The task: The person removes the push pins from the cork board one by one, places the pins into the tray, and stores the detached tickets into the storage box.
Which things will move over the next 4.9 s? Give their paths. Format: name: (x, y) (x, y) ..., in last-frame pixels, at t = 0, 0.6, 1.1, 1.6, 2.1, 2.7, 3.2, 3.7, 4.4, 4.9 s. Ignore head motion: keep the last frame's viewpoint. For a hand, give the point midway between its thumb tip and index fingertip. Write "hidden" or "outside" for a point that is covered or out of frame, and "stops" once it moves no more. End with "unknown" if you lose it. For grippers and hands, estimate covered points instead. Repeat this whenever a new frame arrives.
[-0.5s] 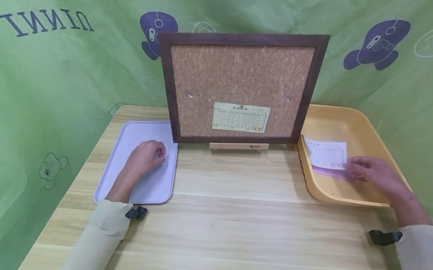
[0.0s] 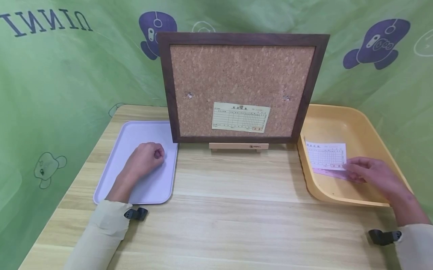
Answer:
left hand: (159, 157) (161, 158) (161, 157) (160, 153) (173, 150) (200, 143) (225, 131) (237, 118) (244, 107) (243, 106)
right hand: (348, 166) (347, 167) (346, 169) (348, 168) (350, 161) (326, 144) (299, 133) (280, 120) (274, 109) (273, 109)

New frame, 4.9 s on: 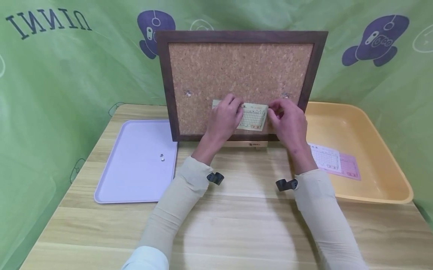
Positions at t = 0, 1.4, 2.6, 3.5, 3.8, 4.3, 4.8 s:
yellow paper ticket: (245, 116) (244, 116) (245, 117) (245, 117) (255, 121) (276, 133) (309, 140)
silver push pin: (242, 105) (241, 105) (242, 108) (232, 116) (217, 122) (179, 142) (159, 145)
left hand: (241, 104) (240, 105) (240, 110) (233, 115) (217, 120) (182, 138) (161, 146)
right hand: (271, 107) (267, 109) (270, 108) (278, 109) (291, 114) (314, 126) (345, 138)

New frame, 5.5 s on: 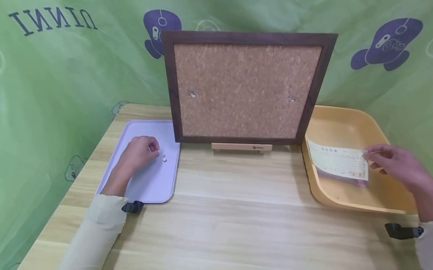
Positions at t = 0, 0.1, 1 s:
yellow paper ticket: (339, 161) (341, 163) (340, 171)
right hand: (367, 154) (369, 156) (364, 163)

